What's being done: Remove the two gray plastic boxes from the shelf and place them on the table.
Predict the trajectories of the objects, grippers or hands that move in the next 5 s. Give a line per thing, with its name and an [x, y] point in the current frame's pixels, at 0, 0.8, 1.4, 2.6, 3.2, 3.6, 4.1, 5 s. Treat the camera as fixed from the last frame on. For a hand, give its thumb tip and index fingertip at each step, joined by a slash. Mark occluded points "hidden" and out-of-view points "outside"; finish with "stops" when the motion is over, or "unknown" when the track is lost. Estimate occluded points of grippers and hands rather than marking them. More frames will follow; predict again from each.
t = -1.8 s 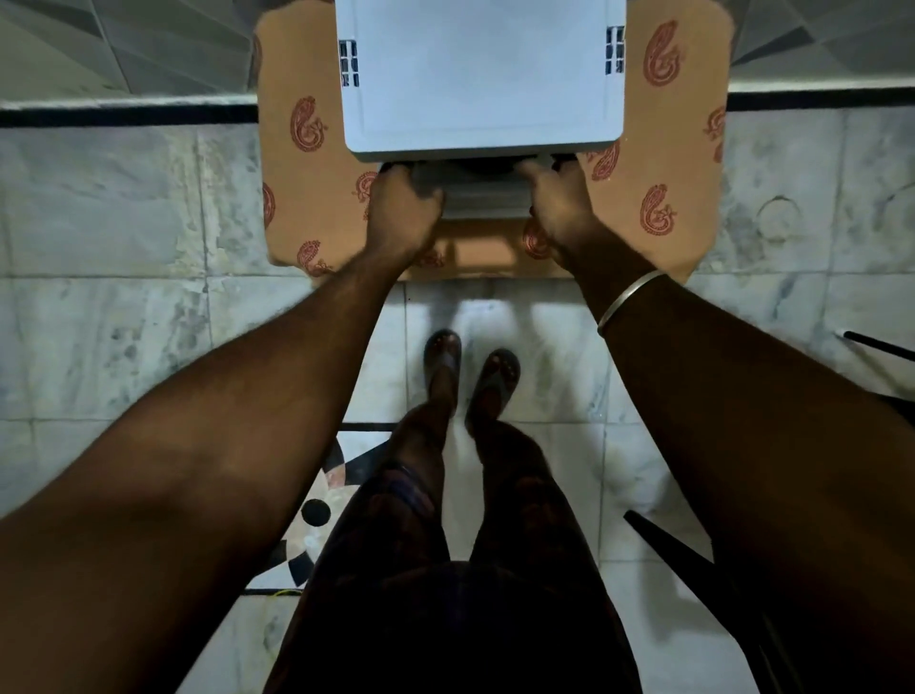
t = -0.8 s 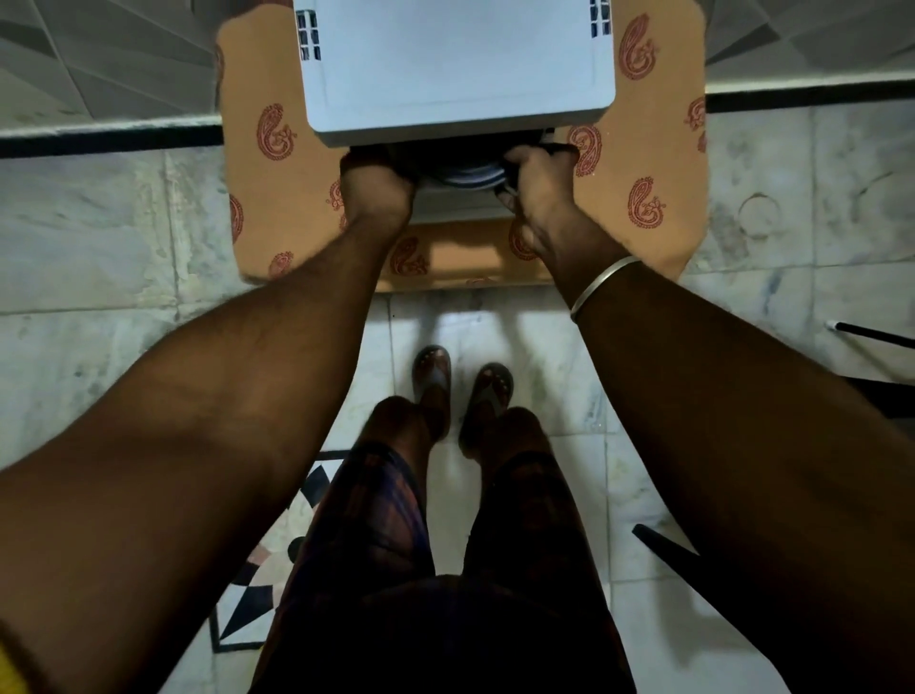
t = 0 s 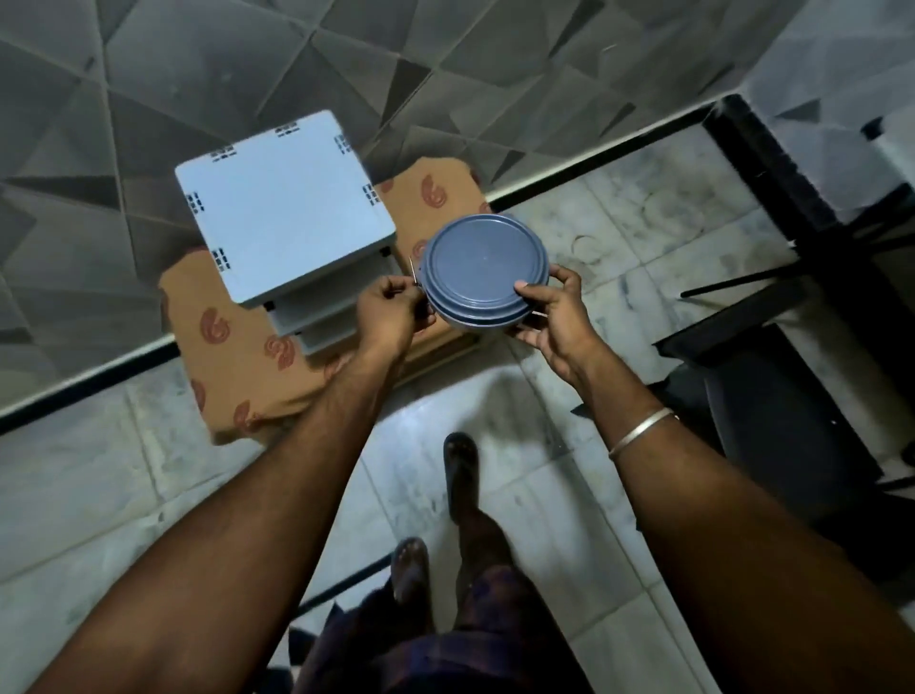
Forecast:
small round gray plastic box: [483, 269] outside hidden outside outside outside outside outside
small black-handled screwdriver: [416, 283] outside hidden outside outside outside outside outside
left hand: [418, 293]/[422, 292] outside unknown
right hand: [515, 291]/[537, 272] outside unknown

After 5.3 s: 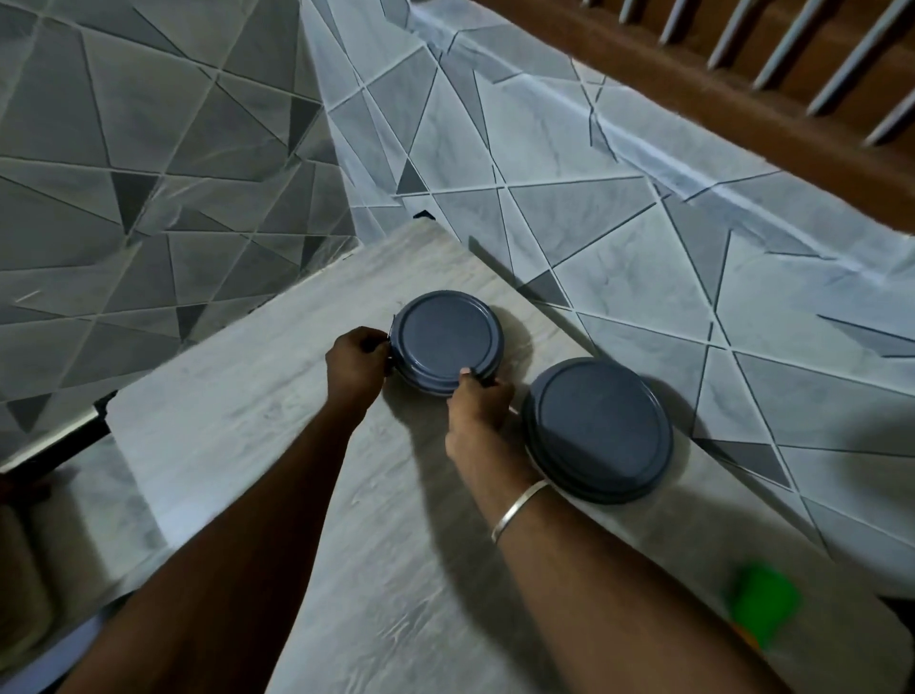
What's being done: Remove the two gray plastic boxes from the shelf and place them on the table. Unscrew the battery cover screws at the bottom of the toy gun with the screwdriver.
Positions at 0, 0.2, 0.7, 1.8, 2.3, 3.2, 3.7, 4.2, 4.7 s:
small round gray plastic box: [446, 342] [455, 338] [470, 345] stops
left hand: [380, 349]/[388, 347] [388, 348]/[395, 345] [382, 355]/[389, 362] [319, 512]/[345, 500] [348, 424]/[366, 432] [463, 321]/[465, 334] [505, 379]/[502, 392] [437, 468]/[458, 469] [364, 626]/[372, 629]
right hand: [462, 367]/[484, 380] [469, 367]/[492, 379] [477, 372]/[507, 395] [492, 664]/[491, 618] [487, 538]/[480, 534] [494, 374]/[501, 365] [521, 434]/[522, 425] [452, 488]/[455, 468] [388, 652]/[387, 638]

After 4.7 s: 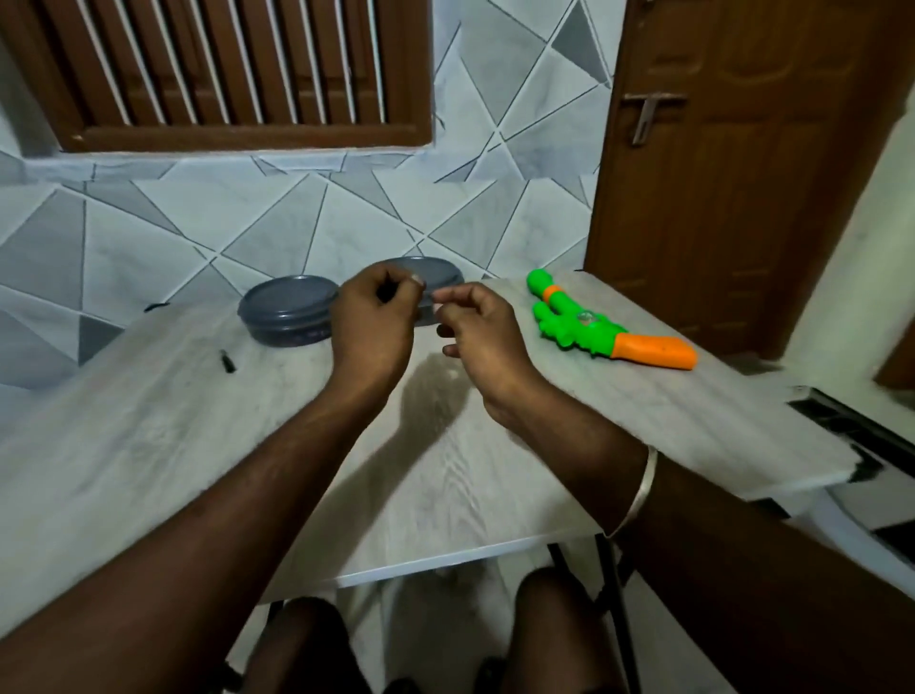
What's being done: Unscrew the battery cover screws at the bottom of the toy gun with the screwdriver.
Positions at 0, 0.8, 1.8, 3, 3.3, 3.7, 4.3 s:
green and orange toy gun: [588, 326] [588, 326] [542, 320] [437, 315] [440, 299] [387, 280] [431, 267]
left hand: [412, 279]/[420, 292] [562, 310]/[560, 318] [512, 325]/[512, 322] [391, 318]/[395, 299] [318, 315]/[316, 310] [239, 364]/[240, 360] [278, 324]/[280, 317]
right hand: [442, 309]/[433, 297] [633, 304]/[630, 300] [581, 328]/[576, 336] [429, 354]/[390, 372] [421, 343]/[401, 371] [379, 328]/[351, 348] [417, 307]/[388, 325]

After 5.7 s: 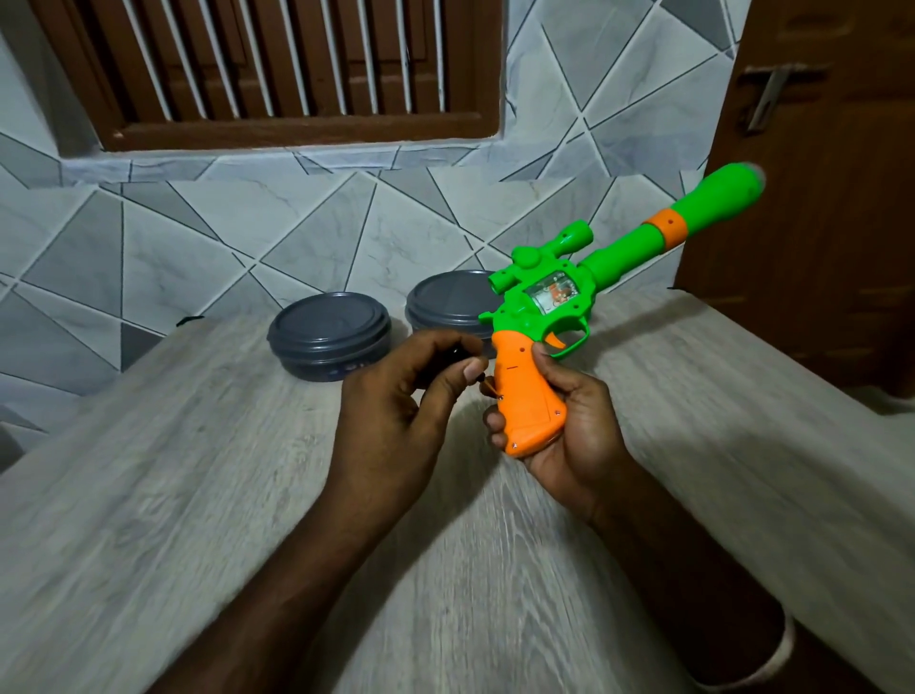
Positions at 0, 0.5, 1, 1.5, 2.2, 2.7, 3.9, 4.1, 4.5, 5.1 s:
small black-handled screwdriver: [478, 376] [482, 373] [480, 369] [478, 368] [473, 360] [469, 357] [466, 348] stops
green and orange toy gun: [553, 293] [552, 294] [547, 300] [552, 298] [537, 302] [535, 305] stops
left hand: [471, 363]/[482, 347] [478, 368]/[483, 317] [480, 362]/[480, 322] [474, 361]/[476, 312] [478, 355]/[471, 328] [471, 349]/[472, 306] [469, 354]/[472, 302] stops
right hand: [525, 346]/[481, 362] [522, 345]/[476, 359] [514, 348]/[472, 360] [519, 344]/[472, 353] [506, 348]/[460, 360] stops

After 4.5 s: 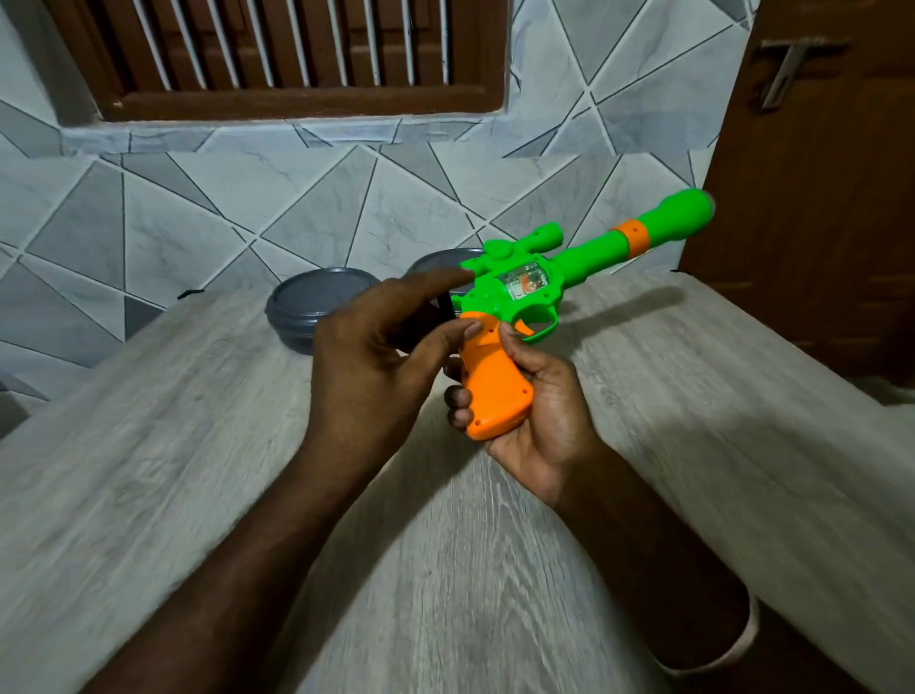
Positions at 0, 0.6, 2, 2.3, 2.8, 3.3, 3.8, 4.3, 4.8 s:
green and orange toy gun: [525, 280] [527, 284] [522, 287] [523, 286] [514, 290] [510, 292] [513, 294] stops
left hand: [464, 317]/[461, 272] [460, 330]/[467, 274] [459, 326]/[465, 265] [460, 318]/[460, 260] [465, 325]/[470, 276] [465, 319]/[459, 276] [449, 320]/[456, 276] [463, 325]/[456, 273] [451, 332]/[449, 267]
right hand: [493, 323]/[449, 332] [494, 325]/[447, 331] [492, 326]/[449, 333] [492, 324]/[448, 334] [466, 361]/[447, 349] [459, 362]/[449, 358] [463, 360]/[446, 348] stops

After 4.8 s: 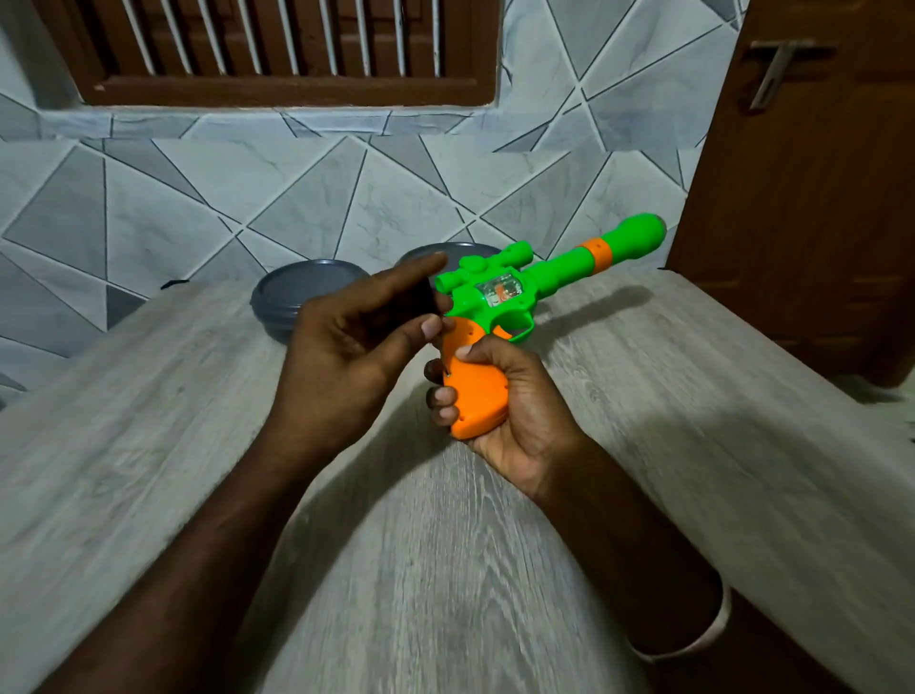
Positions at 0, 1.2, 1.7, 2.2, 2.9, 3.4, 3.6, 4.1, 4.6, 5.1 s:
small black-handled screwdriver: [436, 315] [431, 314] [427, 313] [426, 317] [398, 332] [423, 385] [423, 386] [420, 387] [417, 388] [411, 398]
green and orange toy gun: [500, 291] [499, 293] [500, 293] [499, 293] [507, 288] [514, 277] [512, 272] [500, 266] [502, 265] [488, 268]
left hand: [435, 324]/[434, 259] [445, 324]/[446, 265] [440, 322]/[442, 267] [446, 324]/[437, 268] [399, 315]/[409, 286] [450, 376]/[444, 348] [448, 380]/[442, 352] [440, 382]/[432, 365] [440, 386]/[433, 367] [438, 392]/[432, 377]
right hand: [451, 353]/[432, 340] [452, 352]/[433, 342] [451, 353]/[429, 340] [451, 353]/[427, 340] [455, 349]/[431, 332] [459, 347]/[448, 335] [459, 349]/[449, 341] [453, 354]/[450, 350] [450, 351]/[447, 346] [447, 359]/[448, 357]

